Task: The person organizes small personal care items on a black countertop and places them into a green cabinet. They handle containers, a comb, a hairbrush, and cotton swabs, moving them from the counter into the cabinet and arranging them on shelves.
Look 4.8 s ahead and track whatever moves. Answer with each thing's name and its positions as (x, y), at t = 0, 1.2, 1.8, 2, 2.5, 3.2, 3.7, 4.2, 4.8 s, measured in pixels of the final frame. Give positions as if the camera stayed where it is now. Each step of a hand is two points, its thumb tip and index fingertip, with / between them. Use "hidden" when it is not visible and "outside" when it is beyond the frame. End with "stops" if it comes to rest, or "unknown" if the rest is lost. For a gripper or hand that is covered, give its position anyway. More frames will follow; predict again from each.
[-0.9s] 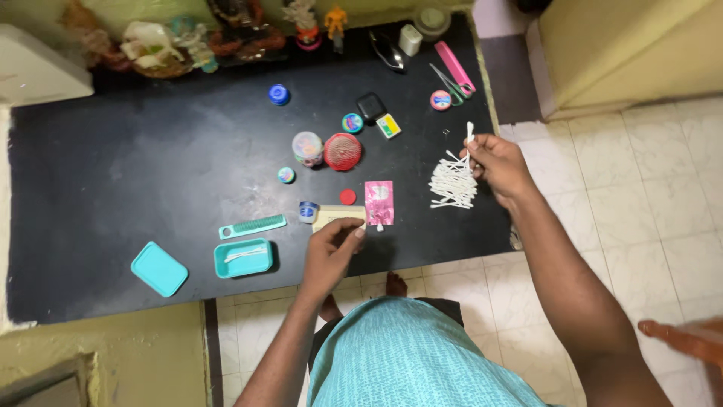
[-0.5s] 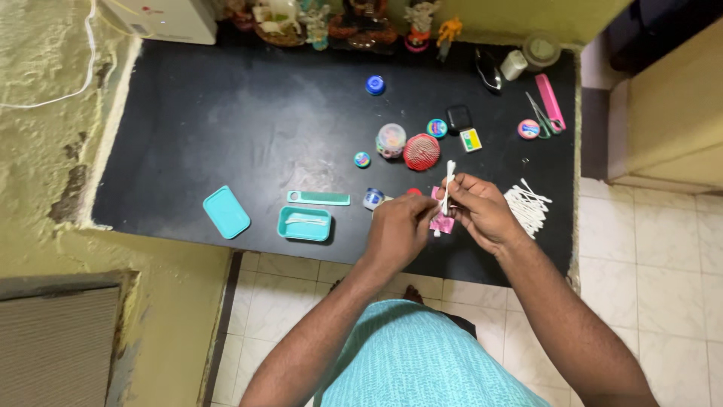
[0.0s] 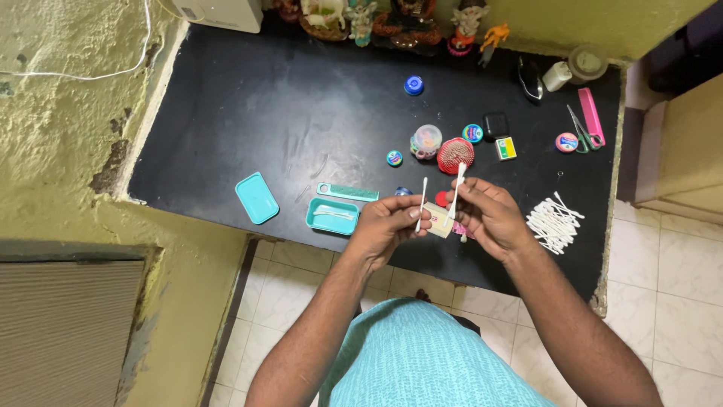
small bunch of white cotton swabs: (458, 189) (416, 202) (375, 188) (360, 185) (307, 193) (306, 199) (300, 209) (312, 204) (317, 210)
single white cotton swab: (421, 205) (417, 206) (401, 198) (388, 196) (362, 190) (332, 213) hidden hidden hidden
left hand: (416, 210)/(423, 201) (417, 196)/(418, 201) (375, 185)/(386, 188) (360, 184)/(371, 185) (312, 191)/(316, 192) (311, 200)/(314, 200) (305, 209)/(309, 207) (318, 207)/(320, 207) (325, 213)/(323, 211)
right hand: (465, 186)/(457, 186) (424, 209)/(423, 195) (406, 189)/(398, 178) (392, 187)/(385, 176) (359, 186)/(357, 175) (327, 201)/(321, 190) (350, 217)/(350, 207) (334, 213)/(332, 207) (335, 208)/(330, 204)

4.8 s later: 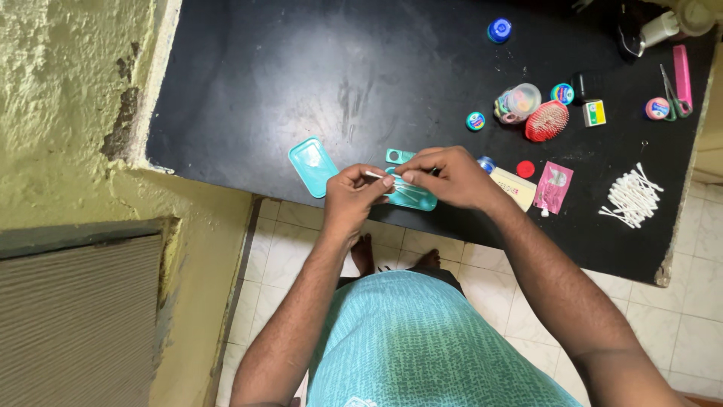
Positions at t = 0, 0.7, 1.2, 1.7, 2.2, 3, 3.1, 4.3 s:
small bunch of white cotton swabs: (386, 179) (398, 187) stops
left hand: (389, 179)/(385, 175) (378, 194)/(376, 188) (386, 210)/(385, 203) (388, 210)/(387, 202) (387, 209)/(385, 202) (389, 208)/(387, 201) (387, 208)/(385, 201) (478, 155)/(488, 165)
right hand: (407, 177)/(398, 169) (411, 195)/(411, 188) (414, 195)/(421, 192) (416, 192)/(415, 188) (406, 192)/(409, 191) (412, 185)/(410, 180) (407, 190)/(407, 184) (567, 219)/(553, 211)

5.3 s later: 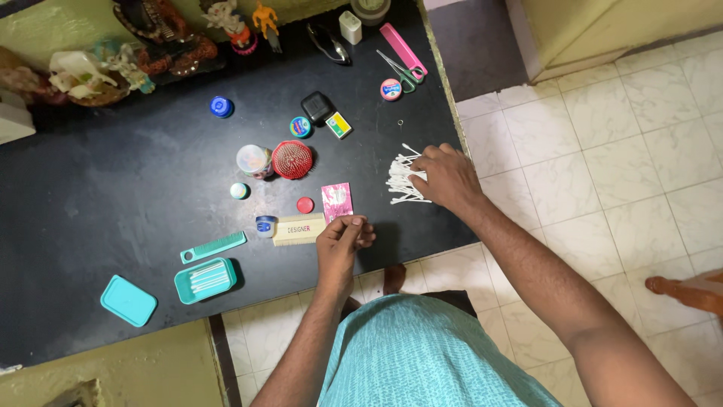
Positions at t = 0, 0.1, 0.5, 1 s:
few white cotton swabs: hidden hidden (418, 154) (435, 143)
left hand: (357, 219)/(365, 222) (357, 219)/(364, 222) (362, 213)/(369, 216) (393, 202)/(392, 197)
right hand: (412, 180)/(416, 170) (412, 177)/(416, 170) (422, 164)/(427, 160) (433, 156)/(438, 152)

